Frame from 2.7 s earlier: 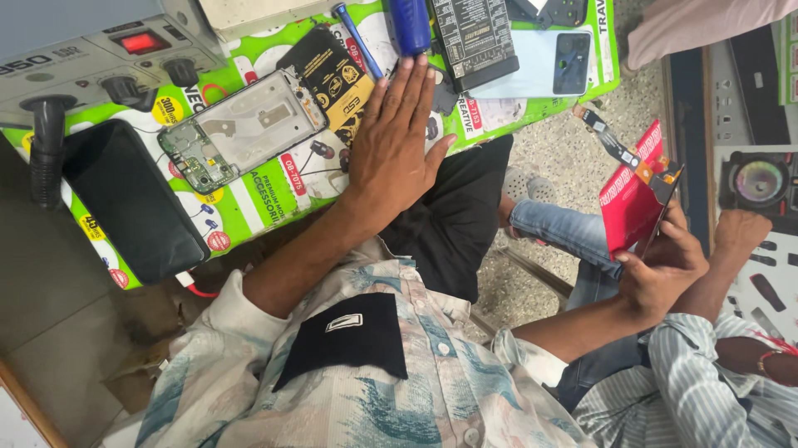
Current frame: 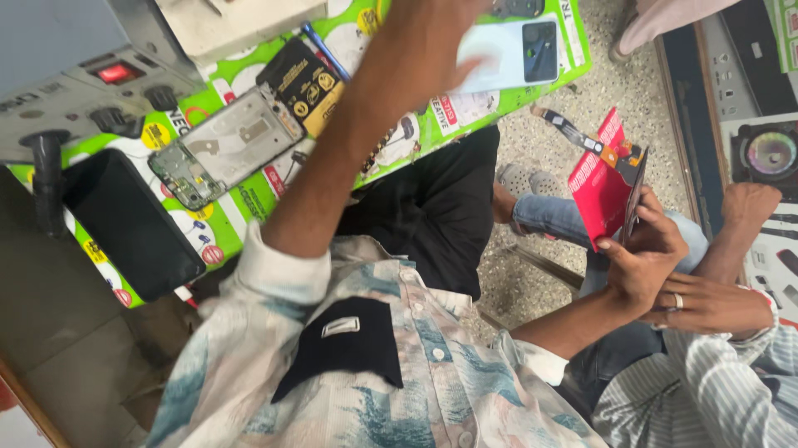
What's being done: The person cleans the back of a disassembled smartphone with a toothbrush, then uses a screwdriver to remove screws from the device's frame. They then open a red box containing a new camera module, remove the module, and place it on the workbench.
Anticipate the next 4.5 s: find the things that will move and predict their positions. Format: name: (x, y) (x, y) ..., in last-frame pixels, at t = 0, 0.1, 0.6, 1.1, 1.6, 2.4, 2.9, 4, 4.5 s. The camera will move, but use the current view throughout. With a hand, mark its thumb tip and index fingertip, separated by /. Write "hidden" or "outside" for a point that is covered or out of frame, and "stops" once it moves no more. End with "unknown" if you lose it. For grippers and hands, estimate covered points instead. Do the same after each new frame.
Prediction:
replacement phone screen with red backing: (611, 190) (613, 187) (607, 186) (584, 166) (349, 107) (299, 116) (295, 116) (317, 110) (317, 110)
disassembled phone frame: (226, 148) (226, 148) (226, 148) (226, 148) (199, 170) (204, 157) stops
light blue phone back cover: (501, 56) (504, 57) (497, 22) (450, 15) stops
small green circuit board: hidden hidden hidden hidden hidden hidden hidden (362, 35) (384, 143)
left hand: (488, 87)/(500, 16) (481, 103)/(497, 40) (469, 63)/(474, 15) (401, 73)/(384, 15) (253, 189)/(186, 118) (223, 137)/(208, 118) (212, 145)/(201, 127) (239, 157)/(213, 138) (325, 192)/(303, 164)
right hand: (598, 245)/(640, 206) (597, 245)/(640, 207) (593, 243)/(635, 209) (580, 225)/(619, 184) (419, 138)/(401, 83) (363, 153)/(325, 102) (361, 148)/(323, 95) (351, 53)/(355, 27) (382, 125)/(392, 95)

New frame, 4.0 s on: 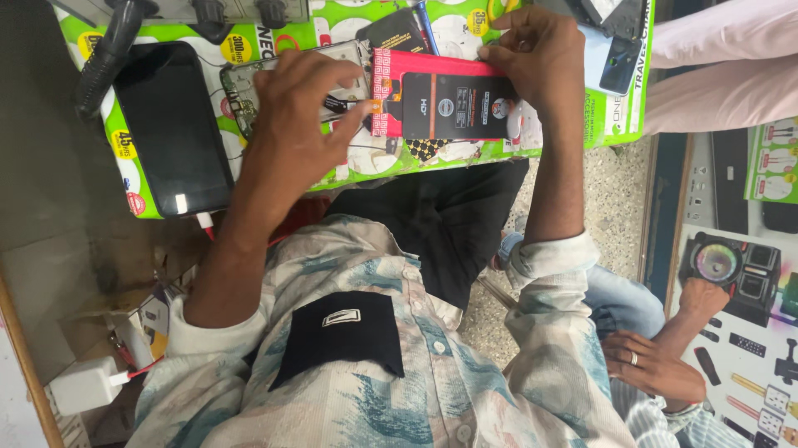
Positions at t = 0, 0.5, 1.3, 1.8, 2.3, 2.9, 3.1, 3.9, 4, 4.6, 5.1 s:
replacement phone screen with red backing: (449, 102) (449, 102) (449, 102) (449, 102) (449, 102) (449, 102) (449, 102) (449, 102) (449, 102) (471, 99) (467, 96)
small green circuit board: (505, 40) (493, 156) (426, 168) hidden hidden (361, 104) (396, 134) (411, 115) (411, 112) (413, 108) (416, 117)
left hand: (365, 111)/(356, 82) (437, 183)/(434, 149) (417, 170)/(411, 159) (373, 126)/(383, 120) (357, 112)/(364, 110) (379, 117)/(363, 95) (401, 132)/(394, 115) (398, 120)/(402, 107) (399, 123)/(402, 108) (404, 124)/(403, 111) (405, 139)/(409, 122)
right hand: (485, 51)/(503, 28) (501, 138)/(525, 115) (450, 168)/(460, 163) (540, 209)/(549, 205) (523, 150)/(547, 140) (551, 156)/(569, 153) (499, 133)/(514, 124) (420, 101)/(423, 84) (421, 103)/(423, 86) (425, 106)/(436, 82) (426, 108)/(445, 66)

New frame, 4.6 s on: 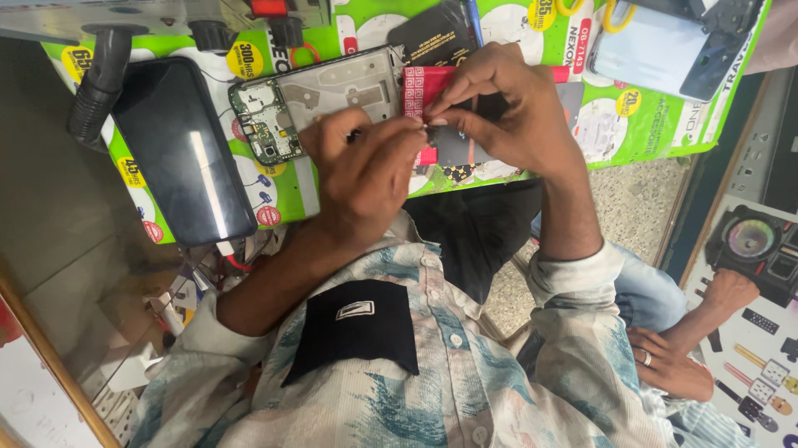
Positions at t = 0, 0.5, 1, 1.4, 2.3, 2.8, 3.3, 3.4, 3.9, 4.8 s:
replacement phone screen with red backing: (493, 115) (487, 110) (481, 108) (480, 107) (477, 111) (477, 109) (479, 107) (479, 107) (472, 109) (478, 106)
left hand: (417, 144)/(417, 133) (419, 160)/(423, 143) (423, 160)/(424, 138) (419, 160)/(422, 138) (418, 153)/(415, 133) (414, 156)/(418, 134) (419, 159)/(421, 139) (421, 158)/(422, 139) (417, 150)/(418, 133) (412, 152)/(418, 137)
right hand: (440, 120)/(453, 95) (441, 121)/(462, 76) (444, 119)/(466, 76) (447, 122)/(466, 78) (442, 132)/(464, 76) (443, 133)/(472, 75) (439, 129)/(479, 73) (438, 129)/(479, 72) (442, 128)/(477, 73) (448, 128)/(484, 69)

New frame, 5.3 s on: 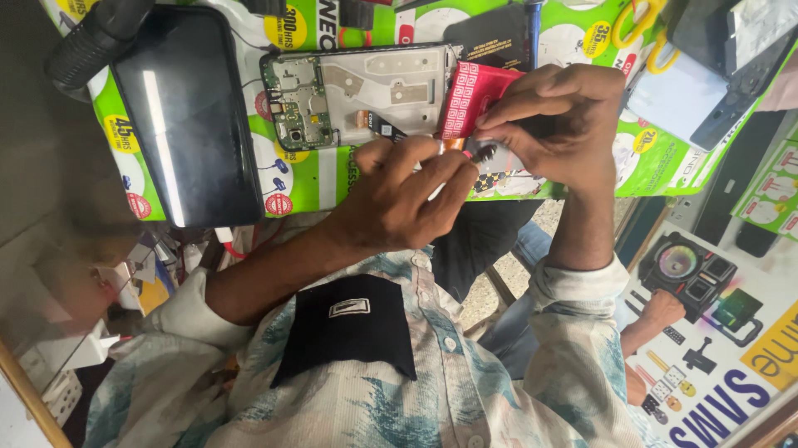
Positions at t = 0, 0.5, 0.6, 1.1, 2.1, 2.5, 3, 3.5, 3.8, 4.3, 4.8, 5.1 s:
replacement phone screen with red backing: (524, 122) (527, 127) (523, 135) (509, 135) (475, 165) (448, 158) (445, 156) (435, 161) stops
small green circuit board: (481, 154) (491, 156) (484, 144) (480, 170) (474, 221) (472, 167) (489, 134) (495, 150) (506, 148) (496, 129) stops
left hand: (454, 180)/(468, 166) (468, 181)/(479, 163) (460, 168)/(472, 149) (435, 207)/(446, 182) (477, 226)/(472, 211) (456, 172)/(487, 144) (478, 144)/(499, 116) (464, 155)/(508, 146) (469, 152)/(510, 134) (468, 135)/(494, 114) stops
right hand: (489, 135)/(554, 90) (492, 109)/(557, 63) (484, 103)/(530, 65) (513, 200)/(534, 86) (514, 175)/(534, 145) (468, 176)/(502, 165) (475, 153)/(497, 158) (504, 138)/(525, 122) (520, 118)/(532, 98) (507, 121)/(513, 113) (508, 123)/(512, 116) (497, 134)/(512, 120)

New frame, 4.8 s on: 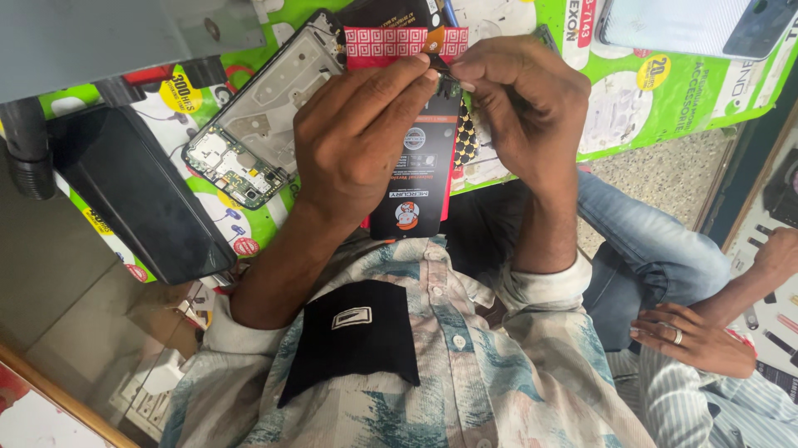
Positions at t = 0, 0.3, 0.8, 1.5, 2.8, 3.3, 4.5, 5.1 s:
right hand: (466, 73)/(465, 65) (455, 90)/(465, 70) (452, 84)/(463, 70) (453, 92)/(460, 73) (455, 91)/(460, 73) (455, 83)/(458, 69) (453, 93)/(463, 74) (454, 99)/(474, 79)

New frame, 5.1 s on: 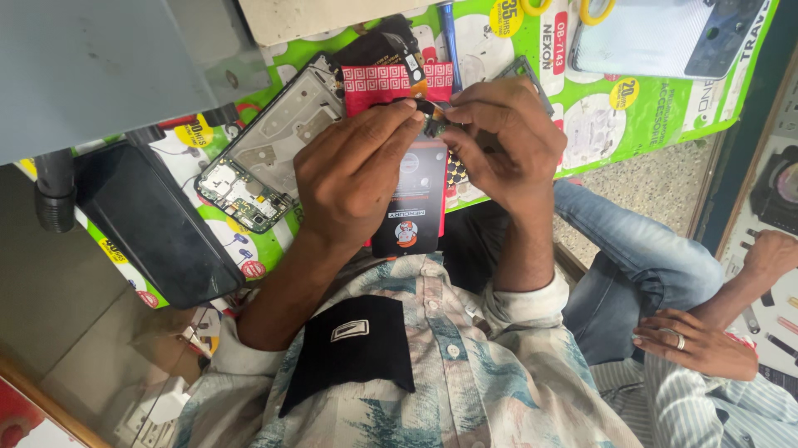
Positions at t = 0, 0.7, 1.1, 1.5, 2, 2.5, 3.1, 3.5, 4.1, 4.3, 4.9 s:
replacement phone screen with red backing: (404, 162) (404, 162) (404, 162) (404, 162) (401, 172) (395, 157) (471, 102) (495, 79) (511, 71) (536, 75) (455, 151)
disassembled phone frame: (277, 147) (277, 147) (277, 147) (277, 147) (277, 147) (268, 152) (297, 128) (302, 120) (305, 130) (309, 125) (337, 155)
small green circuit board: (433, 124) (431, 115) (435, 122) (430, 117) (429, 99) (410, 99) (438, 95) (450, 75) (471, 46) (504, 44) (405, 144)
black and gold card: (380, 45) (380, 45) (380, 45) (380, 45) (380, 45) (380, 45) (395, 61) (398, 66) (411, 78) stops
black plastic motherboard cover: (524, 82) (524, 82) (524, 82) (524, 82) (524, 82) (524, 82) (525, 39) outside stops
thin blue screwdriver: (450, 44) (450, 44) (450, 44) (450, 44) (450, 44) (450, 44) (467, 26) (475, 3) stops
left hand: (405, 130)/(415, 113) (412, 134)/(419, 113) (410, 139)/(418, 113) (413, 138)/(419, 111) (401, 115)/(378, 92) (326, 173)/(313, 158) (354, 199)/(322, 150) (336, 200)/(304, 141) (306, 208)/(299, 144) (271, 225)/(243, 146) (280, 230)/(250, 162)
right hand: (442, 129)/(458, 110) (434, 124)/(445, 101) (438, 121)/(456, 102) (438, 122)/(442, 104) (400, 223)/(448, 178) (375, 229)/(398, 156) (490, 179)/(467, 112) (523, 149)/(497, 103) (542, 142)/(533, 92) (560, 150)/(567, 101) (494, 200)/(471, 164)

